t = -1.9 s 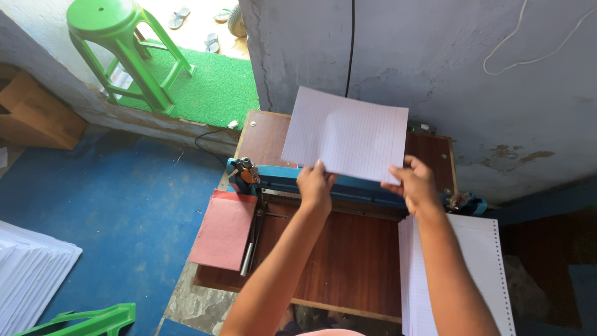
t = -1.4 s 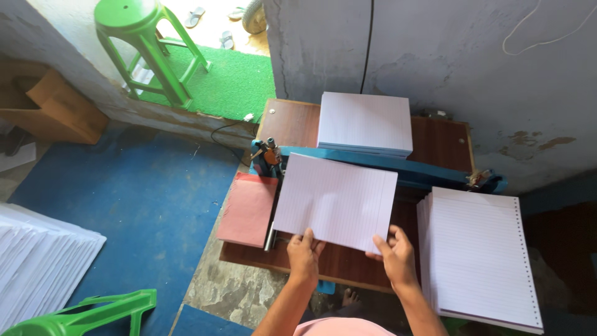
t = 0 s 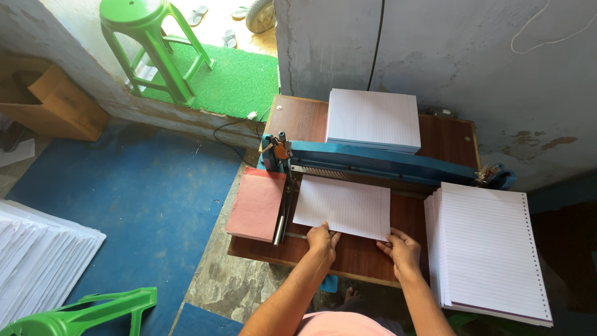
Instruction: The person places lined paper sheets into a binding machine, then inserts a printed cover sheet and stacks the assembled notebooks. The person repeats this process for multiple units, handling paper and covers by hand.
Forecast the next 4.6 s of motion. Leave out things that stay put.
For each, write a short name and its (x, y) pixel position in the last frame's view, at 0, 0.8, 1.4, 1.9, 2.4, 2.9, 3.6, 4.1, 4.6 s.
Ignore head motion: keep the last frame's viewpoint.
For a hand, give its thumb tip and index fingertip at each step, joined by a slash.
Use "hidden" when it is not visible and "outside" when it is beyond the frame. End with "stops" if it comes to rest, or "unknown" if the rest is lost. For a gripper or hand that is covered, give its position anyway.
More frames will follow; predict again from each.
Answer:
left hand: (324, 220)/(330, 222) (322, 222)/(321, 227) stops
right hand: (389, 235)/(388, 229) (385, 234)/(384, 228) (365, 243)/(377, 223) (367, 241)/(378, 222) (364, 241)/(380, 218) (365, 241)/(382, 218) (365, 241)/(385, 218) (365, 241)/(386, 218) (381, 222)/(381, 223)

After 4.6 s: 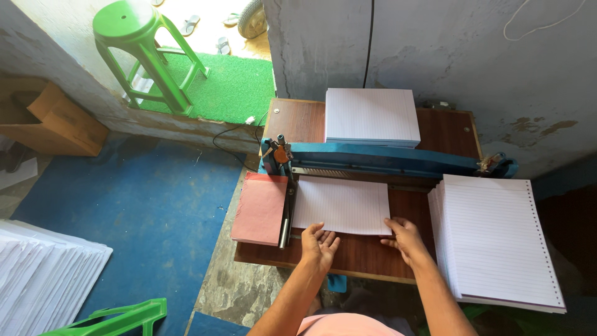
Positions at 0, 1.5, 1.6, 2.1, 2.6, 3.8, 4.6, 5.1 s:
thin bunch of white lined paper sheets: (341, 205) (393, 185) (385, 186) (409, 181) (496, 228) (498, 239) stops
left hand: (321, 224)/(323, 231) (357, 206)/(363, 192) (360, 192)/(364, 187) (382, 176)/(385, 182) (461, 204)/(457, 204) (472, 215)/(452, 206) (494, 233)/(448, 221) (490, 230)/(436, 221)
right hand: (385, 218)/(385, 219) (407, 211)/(411, 197) (401, 211)/(409, 190) (455, 223)/(450, 218) (543, 261)/(538, 256) (538, 268)/(550, 274) (557, 234)/(527, 239) (544, 232)/(534, 235)

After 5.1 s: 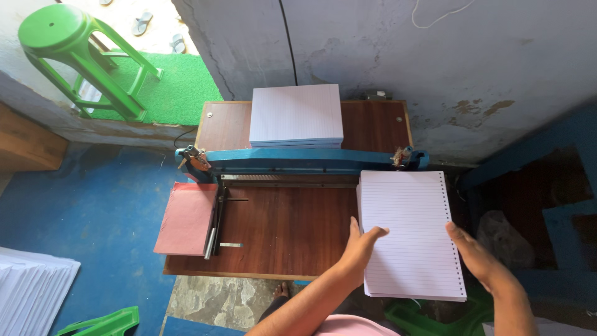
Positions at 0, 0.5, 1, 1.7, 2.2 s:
left hand: (384, 231)/(350, 221) (314, 199)/(302, 194) (287, 187)/(290, 185) (284, 174)/(291, 170) (283, 171)/(294, 170)
right hand: (446, 225)/(450, 226) (369, 155)/(378, 142) (311, 139)/(310, 126) (311, 136)/(310, 134) (311, 134)/(312, 132)

